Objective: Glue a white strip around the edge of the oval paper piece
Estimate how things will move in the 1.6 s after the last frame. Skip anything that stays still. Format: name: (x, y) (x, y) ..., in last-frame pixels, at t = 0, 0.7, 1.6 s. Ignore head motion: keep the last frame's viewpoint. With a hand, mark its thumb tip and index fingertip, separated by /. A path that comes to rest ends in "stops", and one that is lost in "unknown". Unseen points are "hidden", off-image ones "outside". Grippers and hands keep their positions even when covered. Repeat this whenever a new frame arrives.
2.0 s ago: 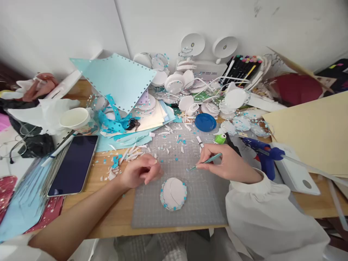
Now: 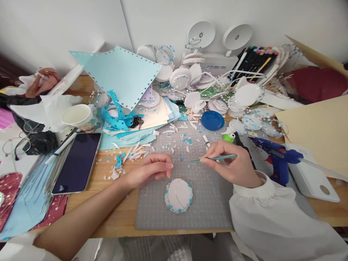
teal tweezers: (215, 159) (211, 164) (205, 158)
left hand: (173, 166)/(168, 176) (174, 166)/(168, 176) (180, 164)/(178, 164)
right hand: (203, 159)/(213, 161) (200, 165)/(206, 169) (196, 159)/(207, 161)

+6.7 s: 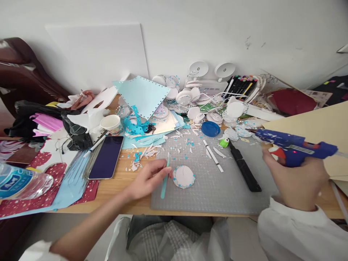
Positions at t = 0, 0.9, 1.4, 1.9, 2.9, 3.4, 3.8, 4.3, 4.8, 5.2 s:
teal tweezers: (165, 178) (165, 168) (165, 169) (165, 170) (165, 172) (165, 173) (166, 172) (167, 165) (214, 138) (212, 141)
blue hot glue gun: (294, 148) (205, 147) (205, 148) (206, 148) (274, 145) (270, 164) stops
left hand: (172, 168)/(171, 180) (178, 161)/(171, 173) (178, 162)/(172, 174) (177, 163)/(172, 174) (177, 165)/(170, 174) (178, 165)/(173, 175) (176, 162)/(173, 172) (171, 152)/(161, 161) (179, 161)/(183, 160) (173, 165)/(183, 160)
right hand: (261, 154)/(278, 159) (203, 155)/(211, 161) (203, 155)/(213, 162) (204, 156)/(213, 164) (256, 153)/(264, 153) (263, 169)/(270, 166) unknown

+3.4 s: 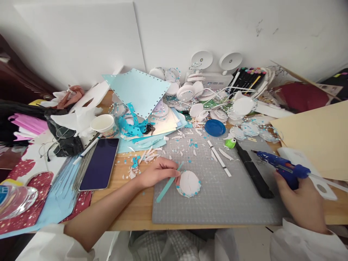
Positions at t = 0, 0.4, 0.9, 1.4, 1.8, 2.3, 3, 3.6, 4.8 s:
teal tweezers: (169, 183) (170, 181) (171, 174) (226, 142) (222, 145) (217, 151) (206, 155) stops
white oval paper piece with blue dots: (188, 183) (188, 183) (188, 183) (188, 183) (186, 180) (181, 177) (184, 180) stops
left hand: (183, 174)/(177, 185) (181, 170)/(178, 181) (175, 158)/(164, 168) (184, 168)/(188, 166) (176, 171)/(187, 165) (174, 165)/(176, 165) (181, 167)/(180, 167) stops

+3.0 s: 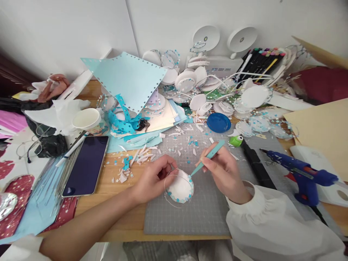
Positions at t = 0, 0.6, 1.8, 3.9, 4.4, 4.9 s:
teal tweezers: (208, 158) (206, 157) (205, 158) (244, 143) (234, 144) (230, 146)
right hand: (203, 158)/(205, 158) (200, 156)/(204, 158) (199, 159)/(202, 161) (229, 140)/(235, 139) (224, 143)/(228, 144) (222, 147)/(227, 148)

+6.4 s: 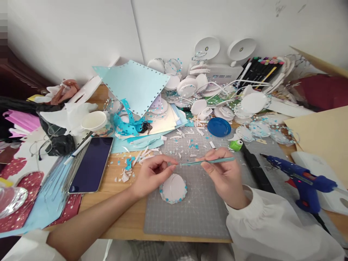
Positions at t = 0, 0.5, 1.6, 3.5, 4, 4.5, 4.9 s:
teal tweezers: (209, 162) (208, 163) (209, 163) (163, 187) (164, 190) (164, 192) (164, 193)
blue hot glue gun: (305, 179) (305, 179) (305, 179) (304, 179) (267, 171) (224, 161) (220, 162)
left hand: (177, 166)/(177, 165) (178, 170)/(178, 168) (178, 170)/(179, 170) (171, 171)/(166, 182) (173, 176)/(169, 187) (174, 180)/(163, 190) (174, 182)/(163, 191)
right hand: (203, 162)/(210, 162) (200, 163)/(207, 163) (203, 164)/(210, 164) (284, 189)/(299, 200) unknown

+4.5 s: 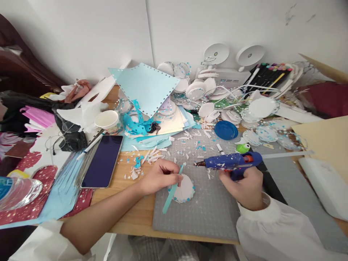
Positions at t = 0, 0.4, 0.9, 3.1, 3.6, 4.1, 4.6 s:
teal tweezers: (173, 189) (174, 190) (174, 191) (177, 187) (180, 182) (232, 156) (218, 157)
blue hot glue gun: (234, 162) (230, 162) (227, 162) (314, 188) stops
left hand: (183, 178)/(172, 188) (184, 180)/(172, 188) (184, 181)/(170, 187) (182, 171)/(180, 182) (180, 162)/(162, 174) (183, 164)/(185, 170) (182, 171)/(185, 174)

